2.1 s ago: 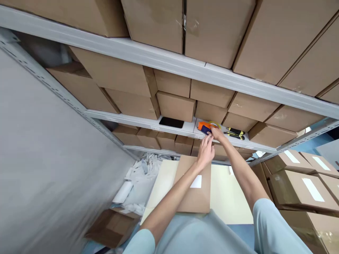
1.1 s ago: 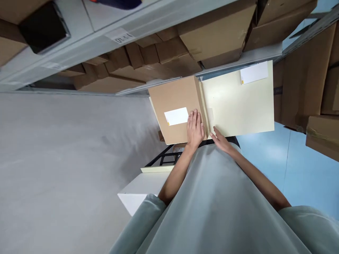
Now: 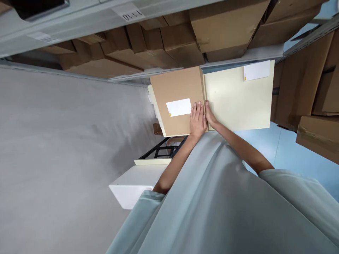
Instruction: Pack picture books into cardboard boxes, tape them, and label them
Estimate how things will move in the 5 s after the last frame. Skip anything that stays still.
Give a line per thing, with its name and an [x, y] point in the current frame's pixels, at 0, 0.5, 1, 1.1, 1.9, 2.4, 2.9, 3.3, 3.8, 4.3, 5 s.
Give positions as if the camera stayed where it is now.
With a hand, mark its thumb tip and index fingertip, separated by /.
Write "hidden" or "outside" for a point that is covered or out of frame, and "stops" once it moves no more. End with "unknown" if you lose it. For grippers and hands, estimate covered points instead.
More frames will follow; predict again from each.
brown cardboard box with white label: [178, 102] [182, 104] [193, 103] [197, 104] [208, 106] [205, 103] stops
white adhesive label with yellow corner: [257, 71] [257, 71] [257, 71] [257, 71] [257, 71] [257, 71] [257, 71] [270, 62] [273, 67] [261, 79] [235, 104]
left hand: [207, 116]/[204, 105] [150, 104]/[167, 106] [178, 115]/[183, 110] [179, 111]/[182, 107] [209, 79]/[204, 78] [257, 76]/[251, 64] [262, 75]/[257, 69] [257, 84]/[256, 74] [255, 83]/[259, 69] [263, 83]/[262, 68] [231, 113]/[227, 118]

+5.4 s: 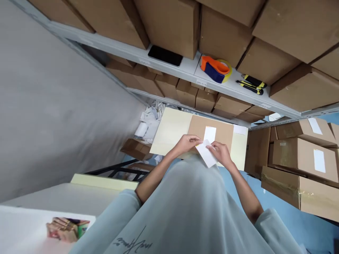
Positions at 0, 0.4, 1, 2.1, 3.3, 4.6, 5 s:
white adhesive label with yellow corner: [207, 153] [203, 136] [211, 135] [210, 146] [202, 144] [213, 138] [219, 142]
left hand: [203, 142]/[201, 144] [190, 150]/[192, 151] [198, 152]/[197, 154] [210, 152]/[209, 154] [130, 93]/[127, 92] [211, 138]/[207, 140] [214, 142]/[211, 142]
right hand: [207, 145]/[209, 150] [204, 131]/[209, 141] [213, 129]/[216, 139] [215, 149]/[214, 151] [205, 146]/[205, 149] [221, 145]/[220, 145] [225, 145]/[225, 147]

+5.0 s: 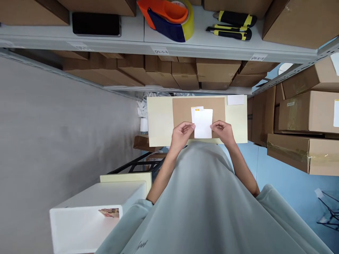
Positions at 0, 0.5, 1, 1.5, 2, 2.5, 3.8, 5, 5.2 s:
white adhesive label with yellow corner: [203, 123] [231, 113] [190, 133] [197, 123] [198, 117] stops
left hand: [195, 125]/[194, 126] [192, 127]/[191, 124] [190, 133]/[191, 131] [189, 121]/[190, 124] [191, 116]/[192, 119] [192, 115]/[192, 120] [199, 123]/[197, 112] [194, 124]/[196, 113] [197, 120]/[194, 109]
right hand: [210, 125]/[211, 128] [227, 124]/[224, 125] [201, 137]/[200, 141] [203, 122]/[204, 125] [204, 118]/[203, 121] [204, 117]/[203, 119] [197, 124]/[197, 113] [200, 125]/[199, 114] [199, 117]/[200, 108]

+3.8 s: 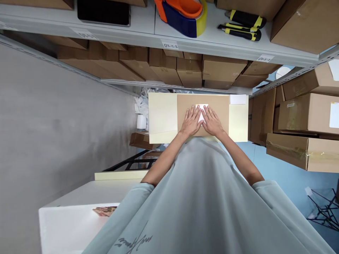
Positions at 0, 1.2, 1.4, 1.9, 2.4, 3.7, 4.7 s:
brown cardboard box with white label: [203, 116] [203, 116] [203, 116] [203, 116] [203, 116] [206, 122] [299, 231]
white adhesive label with yellow corner: [201, 114] [201, 114] [201, 114] [201, 114] [201, 114] [205, 119] [299, 229]
left hand: [203, 121]/[201, 109] [199, 121]/[200, 110] [201, 117]/[199, 106] [200, 123]/[202, 110] [202, 119]/[200, 108] [186, 138]/[182, 128] [285, 228]/[282, 202]
right hand: [202, 121]/[201, 110] [204, 123]/[203, 111] [204, 115]/[204, 105] [204, 123]/[205, 111] [204, 119]/[205, 108] [231, 147]/[234, 132] outside/[292, 252]

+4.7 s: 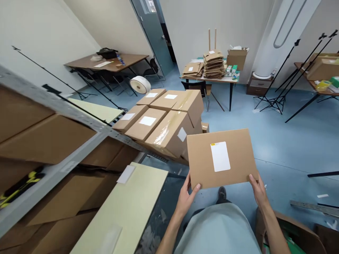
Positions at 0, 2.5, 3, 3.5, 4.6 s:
brown cardboard box with white label: [222, 158] [174, 91] [173, 106] [172, 114] [185, 152]
white adhesive label with yellow corner: [220, 157] [173, 94] [172, 110] hidden hidden
right hand: [250, 174]/[250, 165] [170, 81]/[171, 85] [166, 104]/[167, 106] [166, 109]/[166, 112] [198, 80]/[199, 86]

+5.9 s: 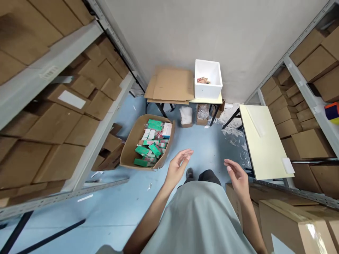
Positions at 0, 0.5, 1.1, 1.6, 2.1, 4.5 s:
left hand: [191, 157]/[191, 152] [218, 91]/[217, 93] [207, 67]/[207, 71] unknown
right hand: [228, 167]/[225, 162] [236, 102]/[233, 103] [219, 70]/[217, 72] [203, 73]/[204, 76] [198, 79]/[199, 81] [199, 76]/[200, 76]

